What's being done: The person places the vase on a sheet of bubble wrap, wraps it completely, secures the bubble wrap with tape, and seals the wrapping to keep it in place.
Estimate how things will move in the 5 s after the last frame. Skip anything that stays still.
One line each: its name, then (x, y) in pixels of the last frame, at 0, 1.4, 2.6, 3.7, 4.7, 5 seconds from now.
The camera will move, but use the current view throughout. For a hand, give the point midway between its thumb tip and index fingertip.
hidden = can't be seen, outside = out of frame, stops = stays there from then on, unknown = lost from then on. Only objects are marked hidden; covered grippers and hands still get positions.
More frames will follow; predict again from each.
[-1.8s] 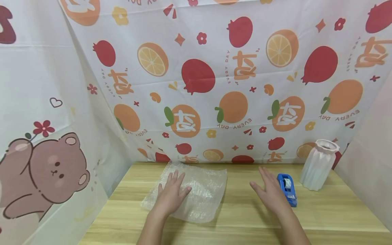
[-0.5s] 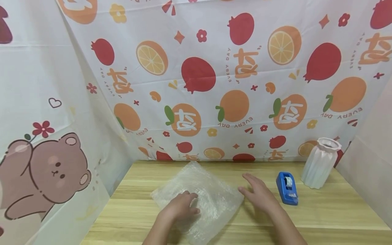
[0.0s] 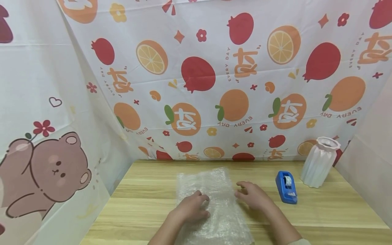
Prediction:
clear bubble wrap sheet: (211, 208) (224, 193) (223, 194) (227, 194) stops
left hand: (199, 210) (206, 217) (206, 216) (210, 220) stops
right hand: (225, 189) (228, 181) (231, 209) (281, 163) (313, 146) (315, 148)

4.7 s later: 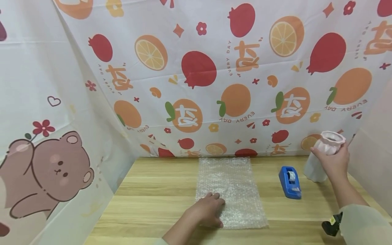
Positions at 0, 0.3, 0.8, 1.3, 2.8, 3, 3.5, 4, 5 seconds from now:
white ribbed vase: (322, 157) (323, 157) (324, 160) (313, 155) (241, 185) (244, 187) (251, 191) (245, 191) (236, 189)
left hand: (214, 217) (214, 218) (214, 219) (211, 205) (220, 173) (221, 177) (222, 190) (219, 188) (205, 181)
right hand: (317, 141) (319, 143) (320, 146) (301, 140) (221, 185) (220, 189) (219, 194) (228, 189) (246, 180)

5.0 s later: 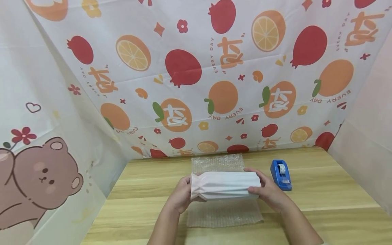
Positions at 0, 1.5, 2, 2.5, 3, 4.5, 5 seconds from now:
clear bubble wrap sheet: (222, 189) (222, 189) (222, 189) (222, 189) (222, 189) (217, 184) (217, 180)
white ribbed vase: (225, 186) (221, 192) stops
left hand: (196, 180) (189, 192) (190, 192) (188, 191) (188, 190) (204, 195) (205, 198)
right hand: (236, 177) (229, 188) (229, 189) (230, 189) (230, 190) (244, 220) (244, 209)

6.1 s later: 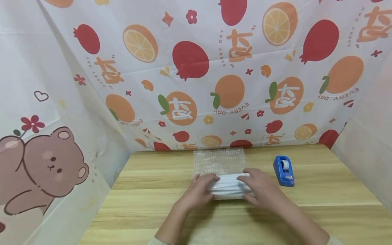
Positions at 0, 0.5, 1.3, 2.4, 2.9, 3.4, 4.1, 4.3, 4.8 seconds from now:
left hand: (207, 189) (208, 187) (207, 183) (211, 177) (210, 172) (208, 176) (209, 177) (208, 175) (210, 168)
right hand: (230, 189) (211, 187) (211, 181) (215, 179) (218, 172) (218, 176) (218, 175) (217, 173) (219, 172)

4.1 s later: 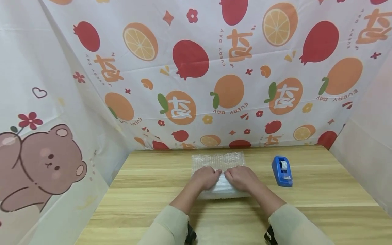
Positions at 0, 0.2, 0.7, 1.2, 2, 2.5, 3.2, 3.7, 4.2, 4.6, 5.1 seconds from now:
left hand: (207, 176) (207, 175) (209, 168) (212, 170) (212, 174) (210, 171) (209, 175) (209, 170) (212, 175) (212, 174) (212, 171)

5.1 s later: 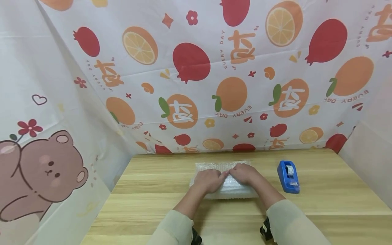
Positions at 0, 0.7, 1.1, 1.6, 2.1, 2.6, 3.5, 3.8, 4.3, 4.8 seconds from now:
white ribbed vase: (224, 186) (223, 186) (224, 185) (223, 182) (224, 182) (224, 181) (224, 182) (225, 180) stops
left hand: (214, 176) (212, 174) (211, 172) (212, 171) (211, 175) (210, 172) stops
right hand: (220, 172) (213, 174) (213, 182) (213, 180) (214, 177) (218, 170) (218, 170) (218, 168) (218, 166) (220, 164)

